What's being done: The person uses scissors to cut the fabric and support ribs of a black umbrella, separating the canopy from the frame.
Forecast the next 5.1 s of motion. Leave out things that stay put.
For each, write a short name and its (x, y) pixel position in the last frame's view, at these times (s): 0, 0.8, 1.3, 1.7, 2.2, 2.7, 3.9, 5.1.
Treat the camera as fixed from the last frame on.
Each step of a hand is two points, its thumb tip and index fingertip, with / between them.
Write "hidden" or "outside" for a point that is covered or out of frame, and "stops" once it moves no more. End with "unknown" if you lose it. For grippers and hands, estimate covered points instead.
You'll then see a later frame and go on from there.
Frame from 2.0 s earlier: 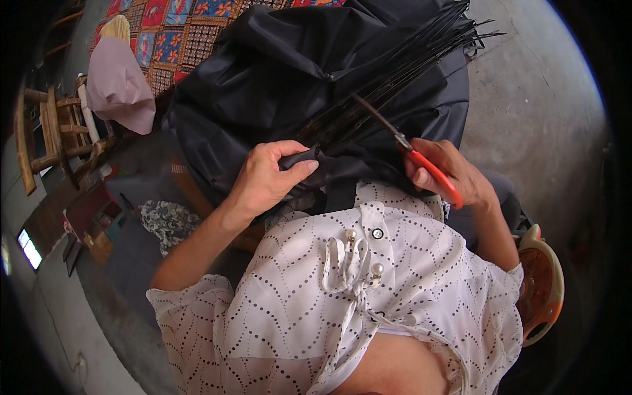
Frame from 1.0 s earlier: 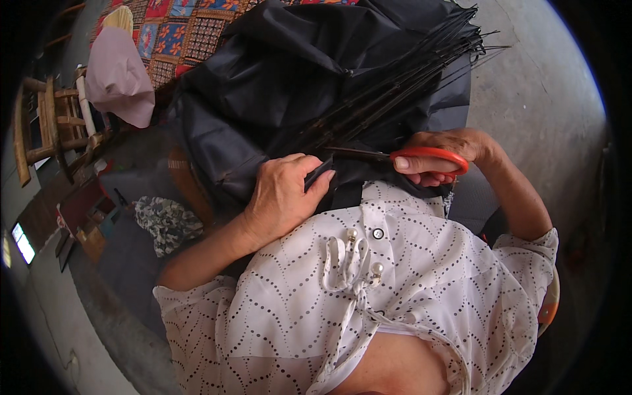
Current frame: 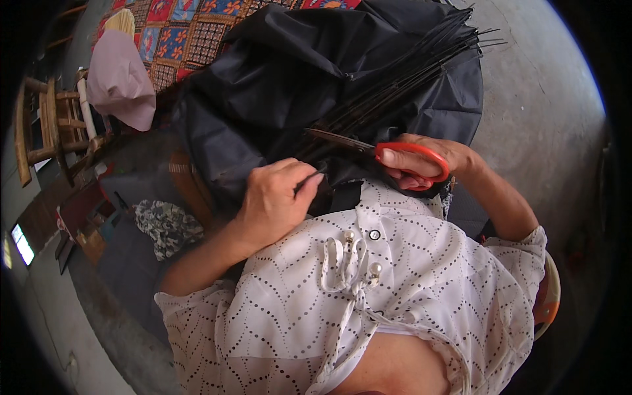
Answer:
black umbrella: (331, 99) (334, 115) (354, 114) (351, 103) (314, 98) (309, 101) (309, 106) (319, 107)
red-handled scissors: (385, 154) (444, 171) (370, 204) (369, 154) (375, 161) (359, 157) (341, 159) (384, 97)
left hand: (316, 177)/(312, 174) (205, 227)/(209, 203) (358, 168)/(325, 158) (286, 125)/(270, 120) (282, 143)/(277, 142) (276, 143)/(271, 143) (293, 155)/(287, 160) (301, 47)/(294, 38)
right hand: (382, 151)/(403, 182) (438, 208)/(438, 195) (366, 224)/(368, 198) (357, 192)/(375, 179) (383, 160)/(389, 194) (364, 134)/(383, 185) (351, 132)/(352, 185) (390, 114)/(402, 101)

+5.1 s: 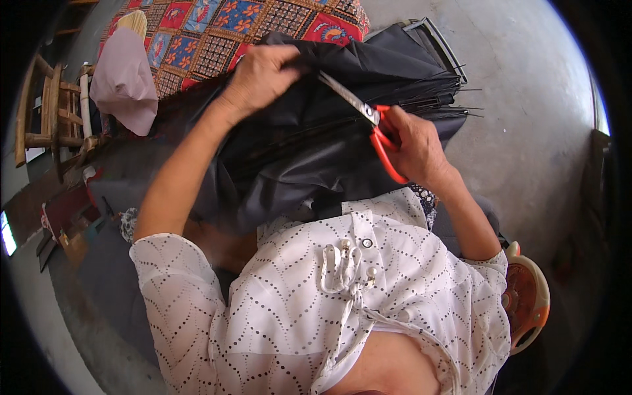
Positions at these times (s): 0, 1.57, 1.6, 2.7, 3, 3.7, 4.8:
black umbrella: (316, 128) (359, 84) (359, 84) outside outside outside outside
red-handled scissors: (376, 122) (389, 179) (390, 180) hidden hidden hidden hidden
left hand: (305, 71)/(299, 61) (387, 108)/(389, 69) (384, 108)/(383, 72) unknown
right hand: (381, 139)/(392, 126) (391, 194)/(404, 183) (390, 193)/(403, 182) (435, 114)/(445, 106) outside (284, 5)/outside (455, 84)/(458, 72)

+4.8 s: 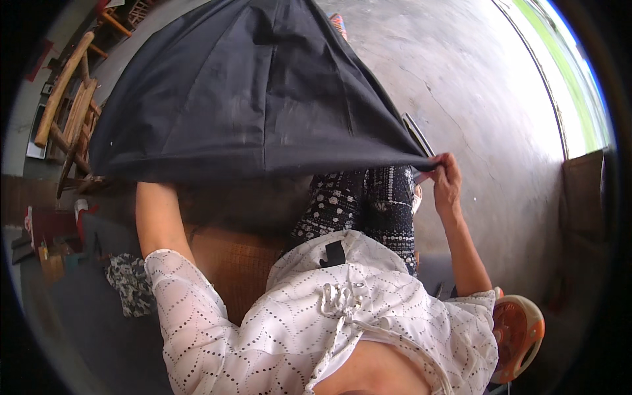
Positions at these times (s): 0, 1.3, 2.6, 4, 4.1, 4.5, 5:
black umbrella: (252, 99) (255, 128) (321, 84) (329, 161) (327, 156) (311, 148) (316, 106)
red-handled scissors: hidden hidden hidden (429, 319) (432, 317) (431, 320) (460, 273)
left hand: (145, 105)/(151, 110) (147, 106)/(153, 115) outside/(216, 1) (342, 117)/(335, 106) (338, 113)/(330, 101) (319, 62)/(312, 47) outside
right hand: (430, 172)/(431, 162) (318, 141)/(312, 138) (427, 137)/(420, 129) (417, 326)/(429, 323) (418, 326)/(431, 323) (426, 325)/(435, 323) (447, 274)/(449, 277)

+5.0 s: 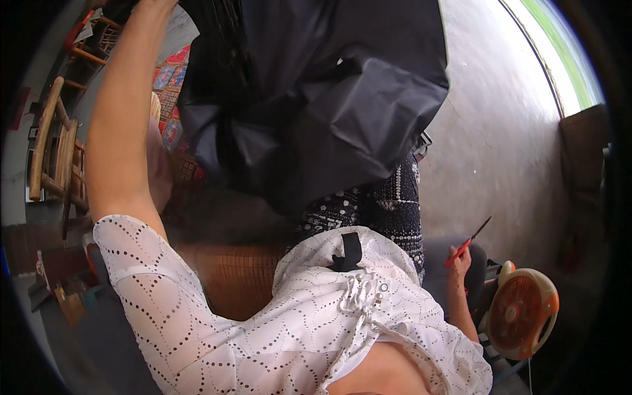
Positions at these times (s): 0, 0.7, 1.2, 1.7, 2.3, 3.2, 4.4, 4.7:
black umbrella: (306, 89) (282, 87) (261, 97) (283, 99) (290, 91) (321, 161) (333, 143) (338, 140)
red-handled scissors: (464, 246) (426, 141) (350, 105) (421, 77) (486, 51) (400, 141) (355, 185) (355, 174)
left hand: outside (180, 89)/(176, 103) (206, 118)/(206, 124) (242, 110)/(241, 95) (248, 88)/(245, 75) (311, 143)/(302, 131) (329, 141)/(317, 133) (341, 134)/(330, 135)
right hand: (452, 248)/(454, 251) (409, 155)/(412, 152) (328, 128)/(358, 113) (416, 83)/(415, 76) (470, 54)/(473, 59) (374, 155)/(385, 143) (357, 178)/(341, 211) (350, 170)/(338, 196)

